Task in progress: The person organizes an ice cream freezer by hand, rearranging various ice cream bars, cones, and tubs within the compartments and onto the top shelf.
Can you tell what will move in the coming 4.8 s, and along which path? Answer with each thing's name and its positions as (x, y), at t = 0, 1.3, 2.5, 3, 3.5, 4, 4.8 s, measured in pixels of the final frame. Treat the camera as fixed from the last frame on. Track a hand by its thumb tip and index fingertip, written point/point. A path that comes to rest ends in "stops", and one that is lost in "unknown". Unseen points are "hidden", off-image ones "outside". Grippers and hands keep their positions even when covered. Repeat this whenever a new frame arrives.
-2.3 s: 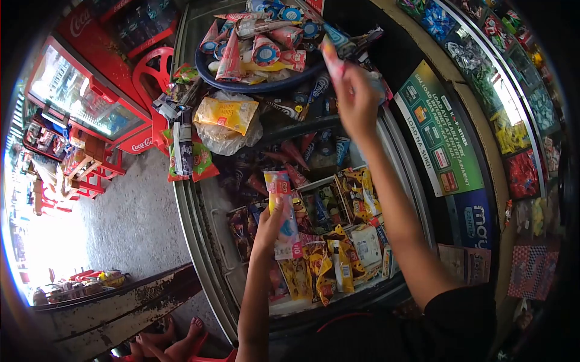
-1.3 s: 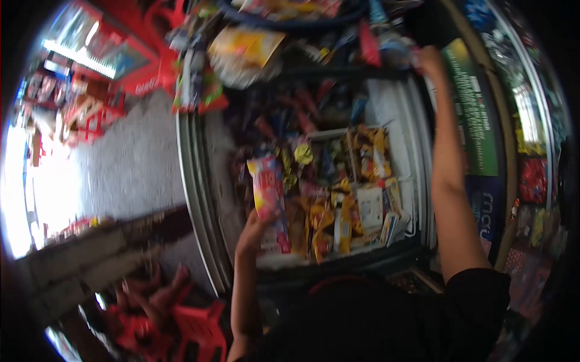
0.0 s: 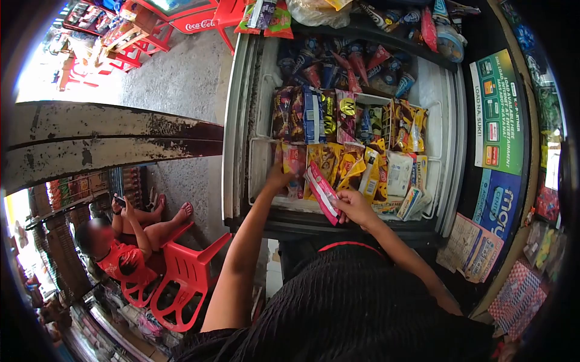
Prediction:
pink and yellow ice pop packet: (294, 161) (281, 156) (277, 156) hidden hidden hidden hidden
bright pink packet with white seam: (324, 192) (316, 193) (285, 161) (287, 153) (283, 165) stops
pink ice cream bar packet: (429, 29) (429, 29) (429, 29) (429, 29) (430, 27) (430, 34) (351, 139)
left hand: (294, 175)/(294, 166) (296, 170)/(290, 154) (281, 176)/(280, 162) (296, 170)/(292, 166) (409, 114)/(411, 101) (390, 98)/(388, 98) (353, 136)/(353, 132)
right hand: (333, 200)/(332, 203) (329, 200)/(329, 205) (287, 188)/(288, 184) (354, 152)/(349, 152) (435, 39)/(442, 32) (426, 40)/(434, 28) (367, 216)/(359, 209)

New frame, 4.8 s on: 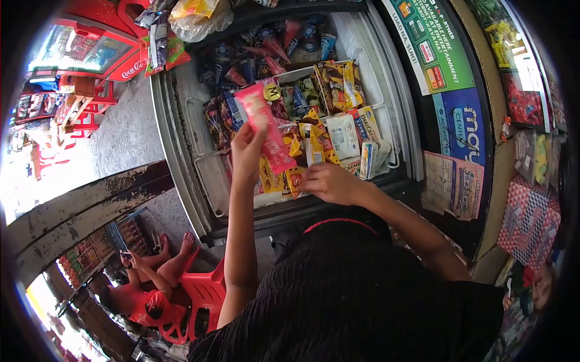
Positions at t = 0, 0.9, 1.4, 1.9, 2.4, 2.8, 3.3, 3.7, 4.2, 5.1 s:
pink ice cream bar packet: (266, 127) (269, 163) stops
yellow-orange ice cream packet: (195, 8) (195, 8) (195, 8) (195, 8) (180, 8) (202, 107) (216, 109) (210, 112) (210, 122) (210, 122)
green and red ice pop packet: (176, 51) (176, 51) (176, 51) (176, 51) (176, 51) (176, 51) (176, 51) (176, 51) (176, 51) (205, 72)
left hand: (262, 125)/(265, 119) (273, 167)/(258, 156) (267, 158)/(255, 148) (222, 60)/(220, 51) (227, 93)/(228, 87) (205, 105)/(209, 102) (221, 111)/(212, 108) (220, 120)/(207, 100) (180, 70)/(175, 64) (152, 16)/(158, 34)
right hand: (312, 192)/(301, 188) (321, 180)/(319, 173) (308, 157)/(305, 150) (261, 69)/(252, 56) (191, 6)/(190, 0) (226, 144)/(217, 137) (272, 107)/(269, 82) (268, 110)/(263, 85) (267, 95)/(270, 70) (225, 71)/(223, 74)

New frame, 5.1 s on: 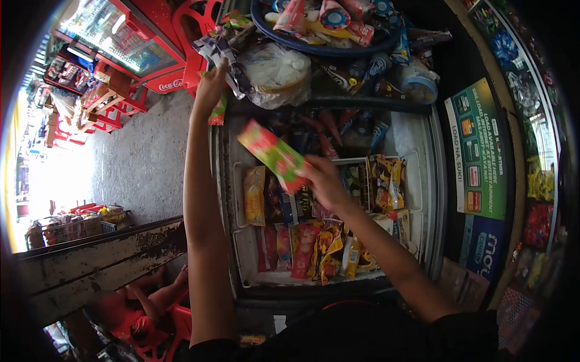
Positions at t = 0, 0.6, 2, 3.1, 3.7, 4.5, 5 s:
green and red ice pop packet: (275, 156) (361, 190) (357, 196) (357, 196) (357, 196) hidden hidden
green and red ice pop packet: (217, 109) (216, 88) (347, 170) (342, 178) (341, 191) stops
green and red ice pop packet: hidden hidden (211, 82) (211, 82) (207, 81) (285, 167) (352, 194)
left hand: (224, 58)/(223, 80) (219, 99)/(205, 85) (345, 192)/(345, 178) (343, 189)/(344, 178) (209, 77)/(199, 70) (272, 195)/(265, 190) (224, 21)/(227, 16)
right hand: (300, 167)/(295, 168) (370, 199)/(376, 203) (359, 180)/(358, 171) (356, 189)/(354, 178) (261, 119)/(255, 110) (292, 156)/(284, 147) (340, 177)/(350, 157)

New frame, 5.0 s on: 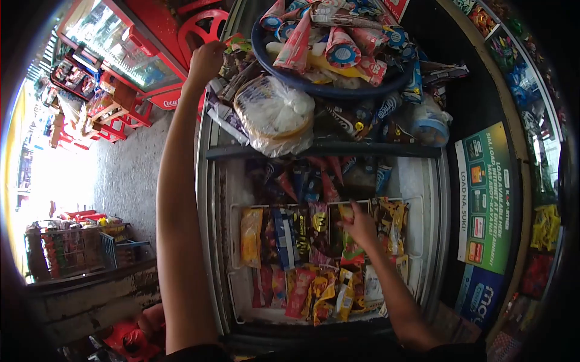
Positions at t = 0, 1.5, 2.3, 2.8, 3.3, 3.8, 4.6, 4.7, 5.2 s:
green and red ice pop packet: (237, 43) (314, 183) (363, 225) (353, 225) (371, 218) (359, 227) (364, 227) stops
green and red ice pop packet: hidden hidden hidden hidden hidden (190, 36) (348, 221) (351, 221) (357, 225)
left hand: (222, 50)/(225, 43) (277, 137)/(282, 131) (213, 70)/(214, 64) (214, 66)/(211, 65) (216, 65)/(215, 65) (170, 21)/(158, 19) (355, 231)/(353, 223) (354, 233)/(354, 221) (347, 247)/(343, 230)
right hand: (339, 223)/(352, 202) (342, 170)/(348, 151) (378, 205)/(369, 201) (355, 219)/(362, 207) (368, 212)/(373, 203) (356, 220)/(365, 213) (360, 227)/(360, 221) (355, 225)/(361, 214) (361, 221)/(366, 211)

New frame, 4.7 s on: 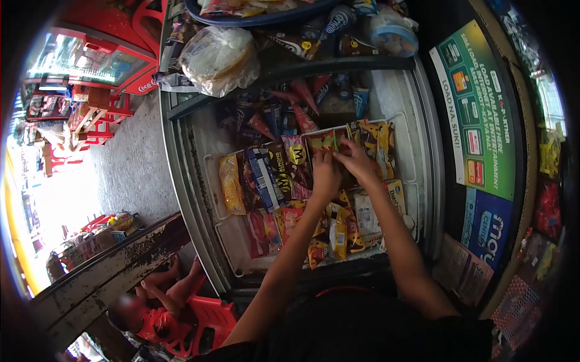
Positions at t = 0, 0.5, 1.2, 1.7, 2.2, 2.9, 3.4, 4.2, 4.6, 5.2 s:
bunch of purple ice cream bar packets: outside outside outside outside outside (384, 102) (338, 183) (319, 197) (317, 232) (315, 258)
left hand: (334, 161)/(330, 147) (328, 177)/(320, 159) (331, 185)/(327, 150) (325, 170)/(322, 151) (316, 160)/(312, 147) (341, 163)/(319, 125) (324, 183)/(332, 175) (325, 215)/(326, 200) (320, 250)/(318, 239) (313, 280)/(316, 270)
right hand: (333, 152)/(340, 141) (340, 147)/(345, 137) (335, 154)/(333, 144) outside outside (398, 124)/(406, 90) (353, 159)/(354, 154) (337, 218)/(335, 199) (333, 268)/(338, 247) (334, 294)/(332, 279)

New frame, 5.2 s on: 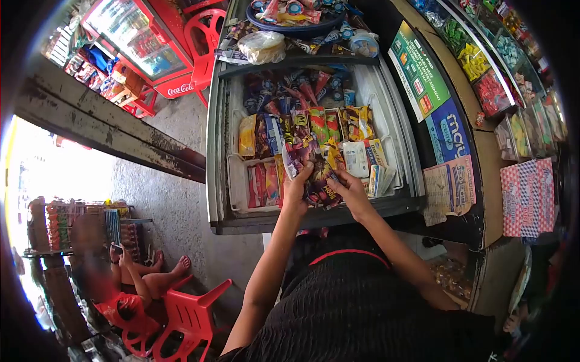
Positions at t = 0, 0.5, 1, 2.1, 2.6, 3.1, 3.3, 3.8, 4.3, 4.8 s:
bunch of purple ice cream bar packets: (311, 169) (295, 189) (299, 186) (289, 141) (286, 120) (277, 119) (256, 118) (263, 120) stops
left hand: (309, 164)/(312, 160) (297, 185)/(291, 177) (300, 180)/(294, 173) (286, 139)/(285, 133) (289, 120)/(279, 112) (274, 119)/(266, 114) (256, 121)/(248, 115) (267, 130)/(265, 121) (292, 131)/(291, 119) (292, 123)/(292, 113)
right hand: (328, 180)/(326, 174) (310, 205)/(312, 193) (316, 204)/(317, 197) (336, 167)/(330, 172) (380, 188)/(379, 184) stops

